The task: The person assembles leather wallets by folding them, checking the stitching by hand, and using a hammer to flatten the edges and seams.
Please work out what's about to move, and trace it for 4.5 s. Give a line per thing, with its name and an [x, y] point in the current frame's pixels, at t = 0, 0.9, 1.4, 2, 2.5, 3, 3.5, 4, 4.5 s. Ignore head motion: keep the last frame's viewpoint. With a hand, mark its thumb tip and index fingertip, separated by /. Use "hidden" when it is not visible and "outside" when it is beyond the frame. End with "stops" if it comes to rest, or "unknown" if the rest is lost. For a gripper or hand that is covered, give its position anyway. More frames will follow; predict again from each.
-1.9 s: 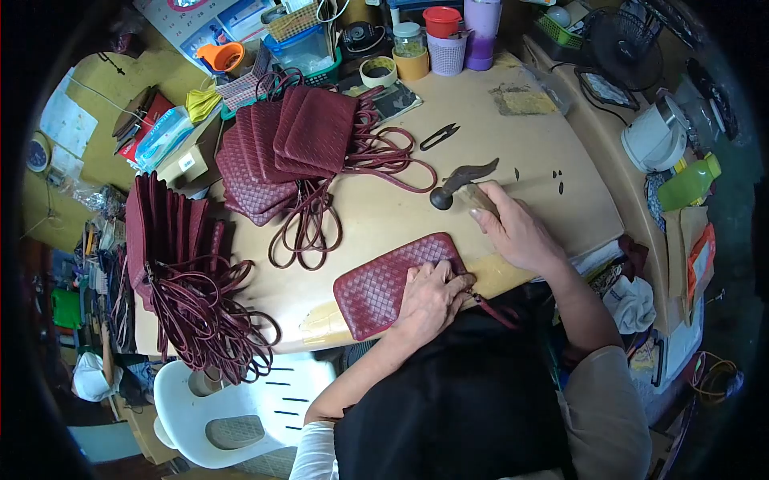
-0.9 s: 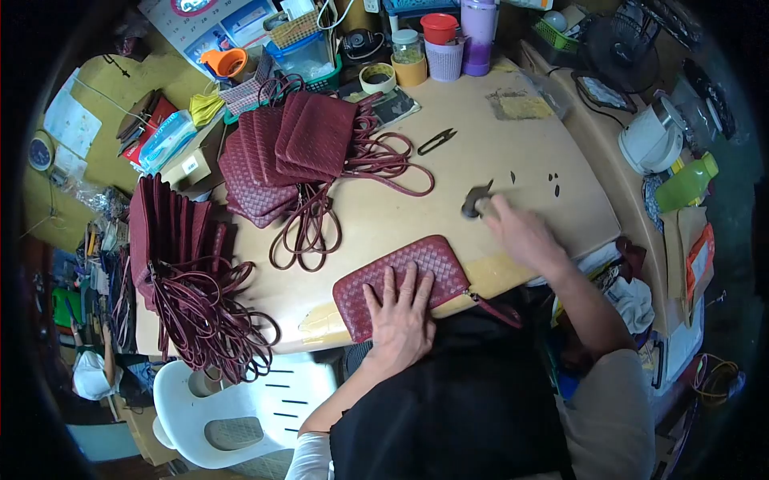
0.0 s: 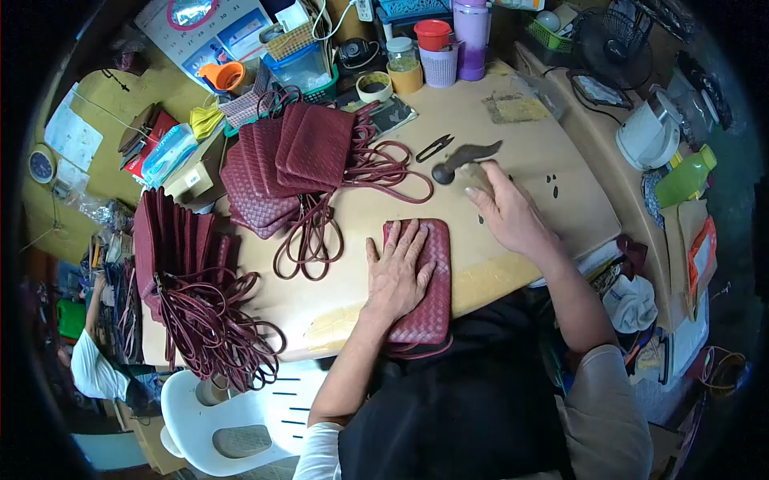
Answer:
wooden-handled hammer: [476, 178] [472, 197] [464, 199] [475, 249] [489, 272] [489, 193] stops
burgundy woven leather wallet: [417, 281] [424, 278] [408, 273] [404, 255] [404, 256] [407, 258] [390, 280] [259, 242] [156, 245]
left hand: [435, 270]/[430, 232] [425, 246]/[407, 214] [403, 246]/[400, 222] [376, 206]/[361, 202] [377, 208]/[361, 204] [388, 213]/[371, 199] [307, 262]/[323, 243] [269, 324]/[250, 291] [174, 267]/[165, 245]
right hand: [469, 194]/[475, 174] [467, 220]/[477, 206] [452, 224]/[466, 216] [468, 263]/[479, 248] [484, 295]/[498, 282] [475, 204]/[482, 178] [437, 265]/[435, 260] [420, 273]/[416, 273] [441, 265]/[436, 259]

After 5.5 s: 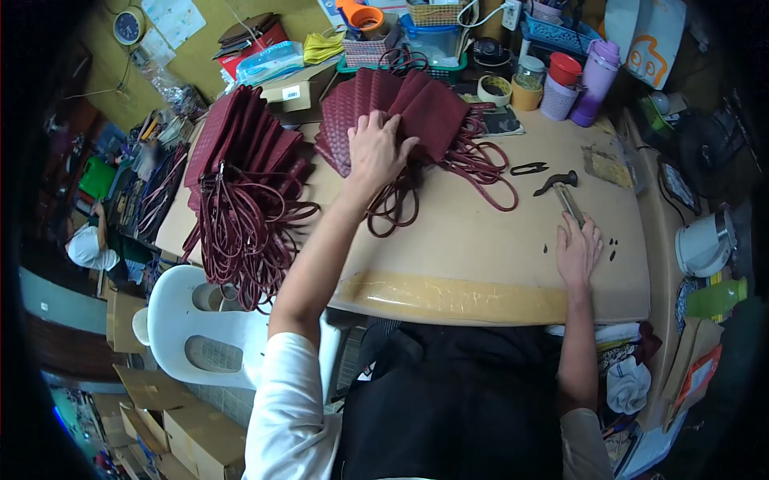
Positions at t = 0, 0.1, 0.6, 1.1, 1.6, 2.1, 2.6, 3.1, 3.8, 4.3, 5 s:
burgundy woven leather wallet: [433, 118] [438, 118] [474, 279] [468, 285] [482, 291] [463, 272] [466, 285] [476, 295] [495, 281] [498, 262] [474, 290]
left hand: [410, 140]/[398, 119] [420, 129]/[406, 110] [429, 301]/[444, 286] [424, 255]/[418, 246] [442, 274]/[446, 265] [394, 248]/[394, 235] [416, 270]/[411, 265] [424, 264]/[423, 272] [441, 296]/[449, 287] [454, 304]/[444, 302] [417, 268]/[416, 272]
right hand: [562, 232]/[569, 214] [563, 232]/[569, 215] [574, 242]/[578, 232] [520, 269]/[521, 263] [537, 260]/[535, 259] [528, 262]/[534, 252] [521, 256]/[521, 250] [540, 267]/[538, 279] [465, 262]/[471, 251] [440, 248]/[461, 263] [457, 270]/[476, 271]

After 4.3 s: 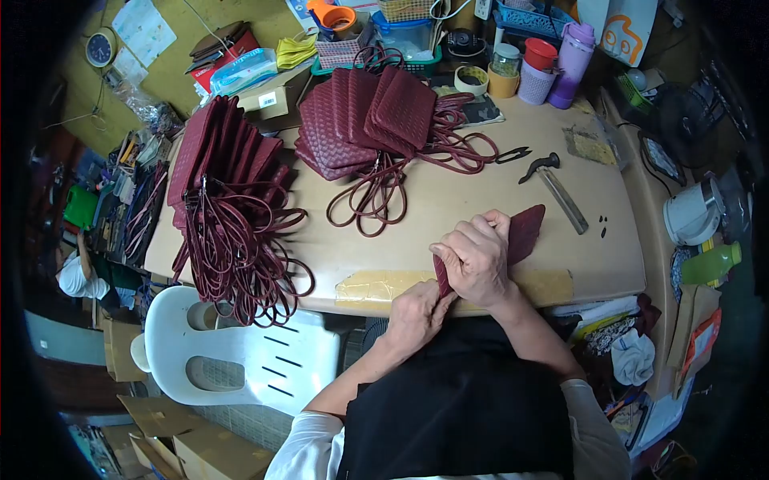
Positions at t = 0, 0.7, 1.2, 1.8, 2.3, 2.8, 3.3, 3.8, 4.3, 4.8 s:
wooden-handled hammer: [555, 190] [555, 190] [555, 190] [555, 190] [555, 190] [552, 183] [538, 230] [540, 231] [558, 230] [481, 216]
burgundy woven leather wallet: [493, 250] [472, 280] [467, 238] [458, 249] [467, 246] [459, 263] [454, 266] [455, 265] [465, 265] [483, 276]
left hand: [454, 296]/[443, 295] [413, 264]/[413, 268] [412, 261]/[389, 229] [403, 234]/[410, 226] [381, 230]/[405, 242] [415, 243]/[425, 207] [485, 305]/[503, 279] [485, 306]/[499, 279] [485, 319]/[495, 277] [492, 315]/[500, 271]
right hand: [435, 242]/[457, 254] [454, 261]/[473, 261] [486, 265]/[492, 257] [517, 245]/[517, 227] [522, 252]/[530, 247] [546, 194]/[562, 179] [540, 238]/[542, 231] [541, 239]/[551, 235] [552, 242]/[559, 232] [482, 210]/[490, 197]

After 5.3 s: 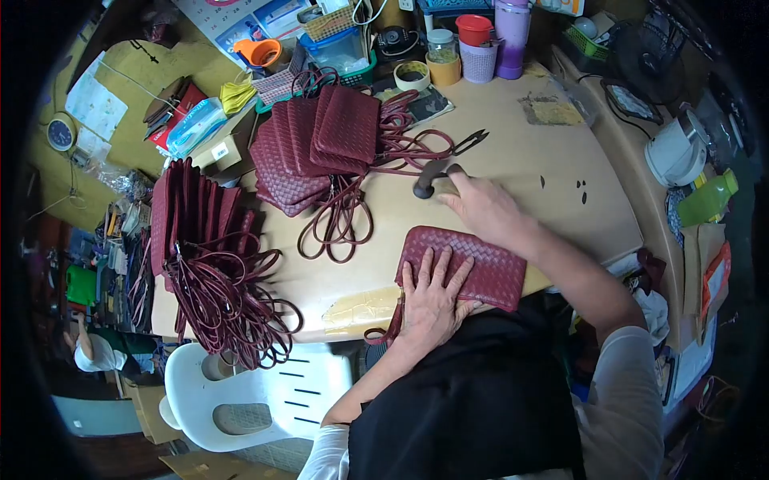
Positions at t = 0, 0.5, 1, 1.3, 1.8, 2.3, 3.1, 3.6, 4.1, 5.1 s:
wooden-handled hammer: [451, 185] [529, 210] [551, 235] [554, 214] [454, 174] [463, 195] [534, 265] [512, 179] stops
burgundy woven leather wallet: [460, 269] [463, 267] [467, 265] [425, 236] [451, 260] [450, 257] [452, 260] [457, 267] [439, 225] [164, 215]
left hand: [477, 302]/[470, 260] [478, 302]/[470, 259] [449, 292]/[451, 265] [398, 253]/[414, 272] [457, 283]/[452, 246] [458, 271]/[448, 238] [457, 266]/[446, 235] [417, 221]/[411, 228] [340, 245]/[365, 223] [172, 251]/[173, 228]
right hand: [446, 210]/[455, 192] [523, 221]/[530, 211] [549, 241]/[557, 231] [553, 228]/[559, 209] [455, 197]/[464, 178] [458, 207]/[470, 191] [530, 267]/[538, 246] [462, 220]/[467, 199] [472, 230]/[470, 240] [504, 215]/[500, 202]

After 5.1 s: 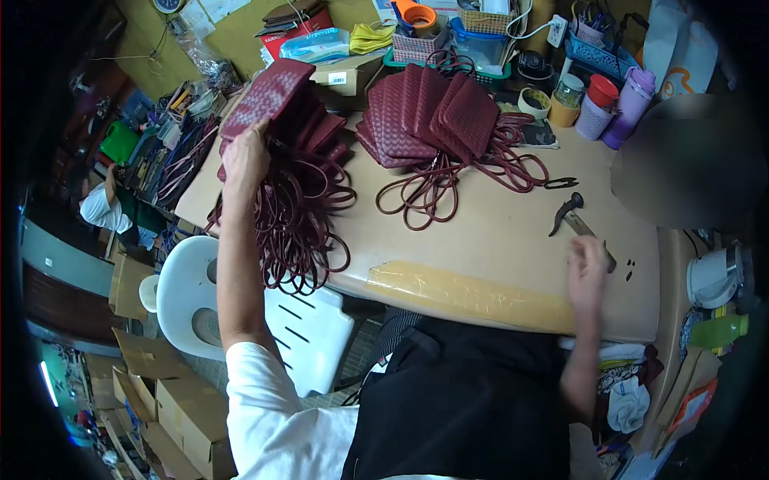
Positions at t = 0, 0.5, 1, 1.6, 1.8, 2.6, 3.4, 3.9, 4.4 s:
wooden-handled hammer: [579, 228] [579, 207] [582, 208] [586, 213] [586, 213] [586, 213] [580, 264] [585, 271] [569, 261]
burgundy woven leather wallet: [470, 115] [470, 115] [475, 116] [503, 285] [504, 291] [513, 260] [494, 284] stops
left hand: [256, 141]/[267, 120] [401, 132]/[400, 111] [468, 123]/[456, 112] [456, 283]/[442, 261] [458, 275]/[445, 260] [442, 282]/[453, 284] [504, 326]/[526, 298] [503, 323]/[527, 297] [479, 331]/[500, 306]
right hand: [569, 256]/[570, 244] [587, 236]/[590, 213] [588, 235]/[595, 215] [553, 263]/[563, 251] [544, 255]/[551, 248] [572, 289]/[579, 280] [579, 270]/[568, 268] [582, 291]/[594, 283] [564, 279]/[575, 269]

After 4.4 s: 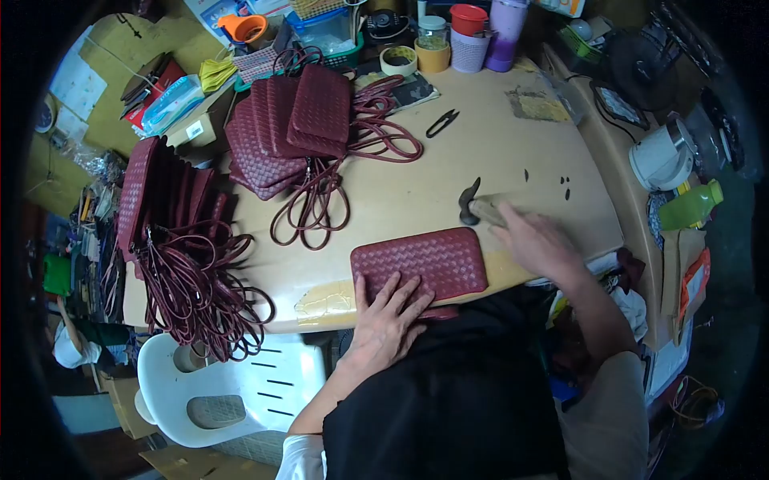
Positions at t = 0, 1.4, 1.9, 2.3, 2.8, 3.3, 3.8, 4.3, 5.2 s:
wooden-handled hammer: [488, 212] [475, 210] [524, 225] [527, 227] [497, 250] [480, 197] [454, 209] [497, 180] [492, 171]
burgundy woven leather wallet: [418, 269] [426, 268] [432, 270] [300, 285] [386, 250] [417, 274] [414, 275] [215, 256] [128, 196]
left hand: [422, 323]/[432, 290] [424, 314]/[430, 288] [381, 296]/[355, 283] [298, 300]/[280, 299] [426, 308]/[422, 287] [411, 334]/[434, 302] [399, 329]/[424, 299] [197, 256]/[182, 234] [127, 233]/[118, 230]
right hand: [491, 234]/[499, 217] [477, 220]/[488, 206] [516, 240]/[528, 231] [521, 236]/[525, 239] [492, 258]/[497, 237] [480, 211]/[489, 199] [460, 210]/[471, 199] [498, 180]/[503, 171] [506, 178]/[508, 149]

